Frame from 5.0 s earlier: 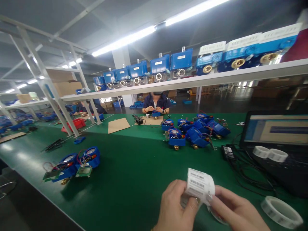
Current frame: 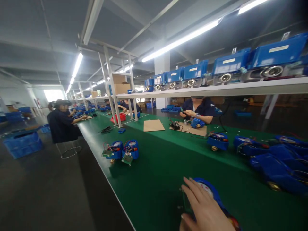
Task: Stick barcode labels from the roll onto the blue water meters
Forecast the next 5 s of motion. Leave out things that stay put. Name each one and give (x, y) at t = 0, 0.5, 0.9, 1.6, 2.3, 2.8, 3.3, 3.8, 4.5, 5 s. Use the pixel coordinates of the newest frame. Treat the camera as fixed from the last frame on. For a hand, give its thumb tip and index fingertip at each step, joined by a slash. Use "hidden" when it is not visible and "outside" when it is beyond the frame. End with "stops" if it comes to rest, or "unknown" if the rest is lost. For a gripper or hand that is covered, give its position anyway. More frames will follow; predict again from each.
blue water meter with circuit board: (212, 202) (216, 206) (212, 202) (208, 204) (210, 203) (218, 197) (200, 196) (197, 183) (211, 188) (211, 188)
right hand: (191, 212)/(183, 188) (187, 196)/(182, 186) (190, 194)/(183, 188) (222, 181)/(211, 176) (264, 201)/(233, 189) (209, 203)/(213, 178) outside unknown

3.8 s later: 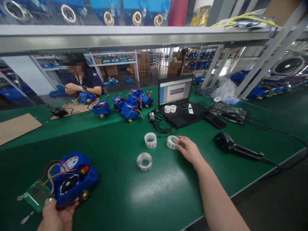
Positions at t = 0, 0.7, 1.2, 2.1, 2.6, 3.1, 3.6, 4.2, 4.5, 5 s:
blue water meter with circuit board: (71, 180) (67, 185) stops
barcode label roll: (173, 142) (104, 183) (98, 192) (98, 190) (97, 192) (99, 194) (96, 193) (94, 200) (92, 204) (92, 205)
left hand: (56, 199)/(60, 196) (80, 221)/(82, 206) (92, 201)/(98, 187) (88, 199)/(93, 184) (88, 202)/(93, 186) (95, 200)/(102, 189) (91, 201)/(97, 189) (99, 203)/(104, 193) (98, 205)/(103, 195) (102, 205)/(107, 198)
right hand: (177, 147)/(176, 145) (110, 189)/(116, 186) (110, 188)/(109, 189) (111, 186)/(111, 190) (111, 186)/(113, 189) (108, 193)/(111, 194) (110, 188)/(110, 189) (115, 184)/(112, 178) (113, 186)/(110, 189) (115, 188)/(110, 189)

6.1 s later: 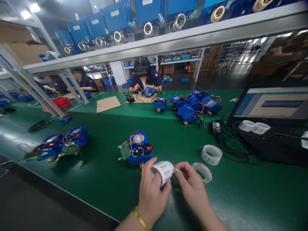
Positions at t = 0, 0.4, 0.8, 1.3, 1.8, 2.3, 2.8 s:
blue water meter with circuit board: (140, 148) (140, 148) (140, 148) (139, 150) (137, 154) stops
barcode label roll: (163, 173) (159, 173) (173, 185) (173, 183) (173, 181) stops
single barcode label: (175, 171) (174, 170) (184, 163) (151, 167) (144, 161) (143, 157) (144, 157)
left hand: (162, 179)/(165, 168) (159, 180)/(165, 172) (179, 203)/(178, 187) (132, 159)/(132, 158) (133, 157)/(138, 158) (134, 155)/(140, 156) (134, 155)/(140, 155)
right hand: (174, 168)/(176, 172) (176, 168)/(178, 171) (189, 162)/(190, 163) (156, 166)/(156, 169) (148, 160)/(147, 162) (148, 155)/(147, 157) (148, 154)/(147, 156)

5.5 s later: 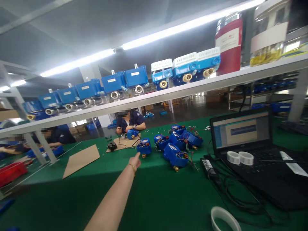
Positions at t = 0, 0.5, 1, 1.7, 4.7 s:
blue water meter with loose wires: (144, 148) (144, 154) outside outside outside
left hand: (139, 153)/(139, 155) (138, 153)/(139, 155) outside outside outside

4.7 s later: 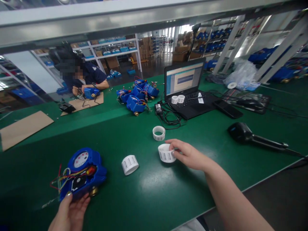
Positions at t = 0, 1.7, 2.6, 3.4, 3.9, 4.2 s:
blue water meter with loose wires: (83, 173) (76, 180) stops
barcode label roll: (167, 153) (144, 146) (141, 165) (142, 167) stops
left hand: (75, 191)/(75, 190) (100, 204)/(105, 204) (134, 181)/(142, 174) (134, 180)/(141, 175) stops
right hand: (174, 153)/(171, 155) (147, 149)/(146, 153) (146, 162)/(144, 152) (147, 163)/(146, 163) (145, 165)/(145, 166) (146, 165)/(143, 166)

